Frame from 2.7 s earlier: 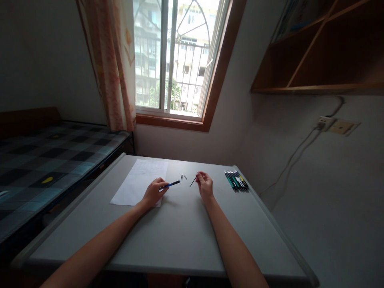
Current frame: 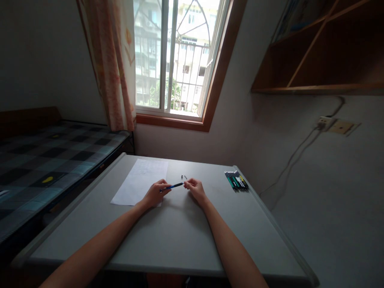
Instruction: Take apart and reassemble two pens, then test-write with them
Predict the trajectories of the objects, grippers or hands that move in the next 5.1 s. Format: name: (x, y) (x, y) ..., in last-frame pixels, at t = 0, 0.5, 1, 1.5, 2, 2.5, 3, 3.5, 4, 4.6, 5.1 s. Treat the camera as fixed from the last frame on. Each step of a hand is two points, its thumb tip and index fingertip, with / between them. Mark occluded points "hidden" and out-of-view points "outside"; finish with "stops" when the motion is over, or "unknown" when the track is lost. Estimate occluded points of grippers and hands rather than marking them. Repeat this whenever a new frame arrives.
right hand: (185, 183)/(186, 185) (188, 179)/(184, 178) (181, 188)/(183, 179) (189, 185)/(185, 182) (187, 182)/(184, 181) (188, 181)/(184, 179) (189, 181)/(184, 179) (187, 183)/(181, 179) (178, 187)/(179, 177) (177, 187)/(178, 179) (187, 182)/(185, 177)

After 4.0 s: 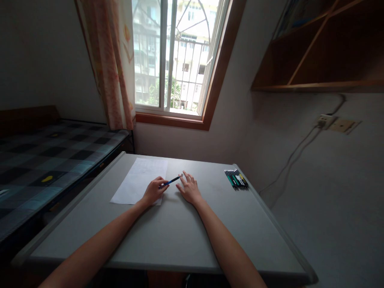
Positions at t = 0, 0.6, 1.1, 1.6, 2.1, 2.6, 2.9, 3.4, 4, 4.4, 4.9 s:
left hand: (169, 185)/(171, 183) (169, 186)/(171, 183) (169, 186)/(171, 185) (169, 186)/(171, 185) (170, 188)/(171, 187) (169, 188)/(171, 186) (170, 187)/(171, 183) (164, 178)/(164, 172) (156, 173)/(163, 173) (157, 173)/(165, 175) (159, 175)/(166, 174)
right hand: (178, 186)/(179, 175) (177, 186)/(178, 178) (187, 180)/(184, 176) (186, 179)/(185, 172) (186, 179)/(185, 174) (184, 181)/(183, 177) stops

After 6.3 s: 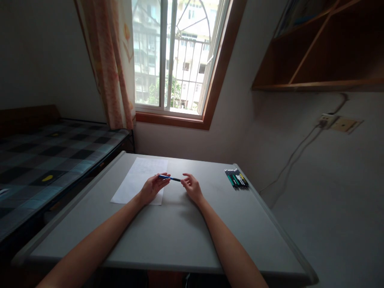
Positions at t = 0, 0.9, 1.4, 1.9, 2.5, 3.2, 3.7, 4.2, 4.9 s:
blue pen: (170, 178) (171, 179) (171, 181) (171, 180) (171, 180) (174, 180) (184, 180) (197, 178) (198, 180)
left hand: (160, 175)/(166, 174) (160, 176)/(166, 175) (160, 176)/(167, 175) (161, 176)/(166, 175) (161, 175)/(166, 174) (169, 184)/(170, 179) (172, 187)/(174, 184) (170, 185)/(173, 190) (170, 185)/(173, 190)
right hand: (183, 181)/(182, 177) (182, 182)/(182, 186) (183, 181)/(183, 188) (180, 185)/(181, 187) (182, 184)/(181, 187) (182, 183)/(180, 177) (185, 180)/(183, 177) (211, 175)/(201, 177) (211, 178)/(202, 180)

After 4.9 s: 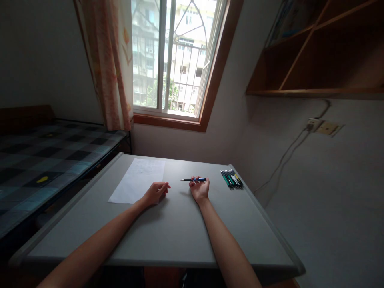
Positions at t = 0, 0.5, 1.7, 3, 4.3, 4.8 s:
white paper sheet: (139, 180) (139, 180) (139, 180) (139, 180) (141, 181) (167, 194)
left hand: (168, 184)/(170, 190) (168, 184)/(170, 190) (168, 185)/(170, 191) (168, 185)/(170, 191) (152, 181)/(146, 178) (162, 188)/(162, 181)

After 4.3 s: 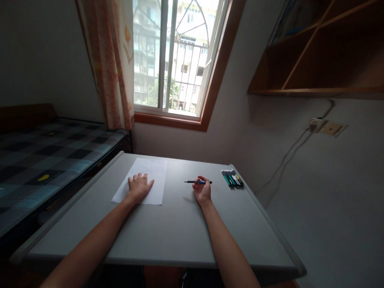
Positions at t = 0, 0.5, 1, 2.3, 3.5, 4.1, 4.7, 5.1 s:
white paper sheet: (142, 180) (167, 193) (178, 197) stops
left hand: (152, 180)/(147, 178) (162, 187)/(163, 180) (168, 193)/(168, 185) stops
right hand: (203, 178)/(200, 178) (200, 177)/(195, 176) (189, 179)/(188, 176) (189, 185)/(189, 187) stops

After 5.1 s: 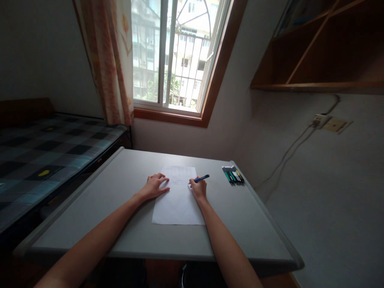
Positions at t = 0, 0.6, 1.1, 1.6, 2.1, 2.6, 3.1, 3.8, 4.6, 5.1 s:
right hand: (193, 180)/(193, 183) (193, 180)/(194, 183) (194, 179)/(193, 182) (193, 180)/(193, 183) (194, 179)/(194, 182) (194, 180)/(194, 182) (191, 180)/(192, 183) (194, 180)/(194, 182) (199, 174)/(197, 178) (195, 175)/(207, 169)

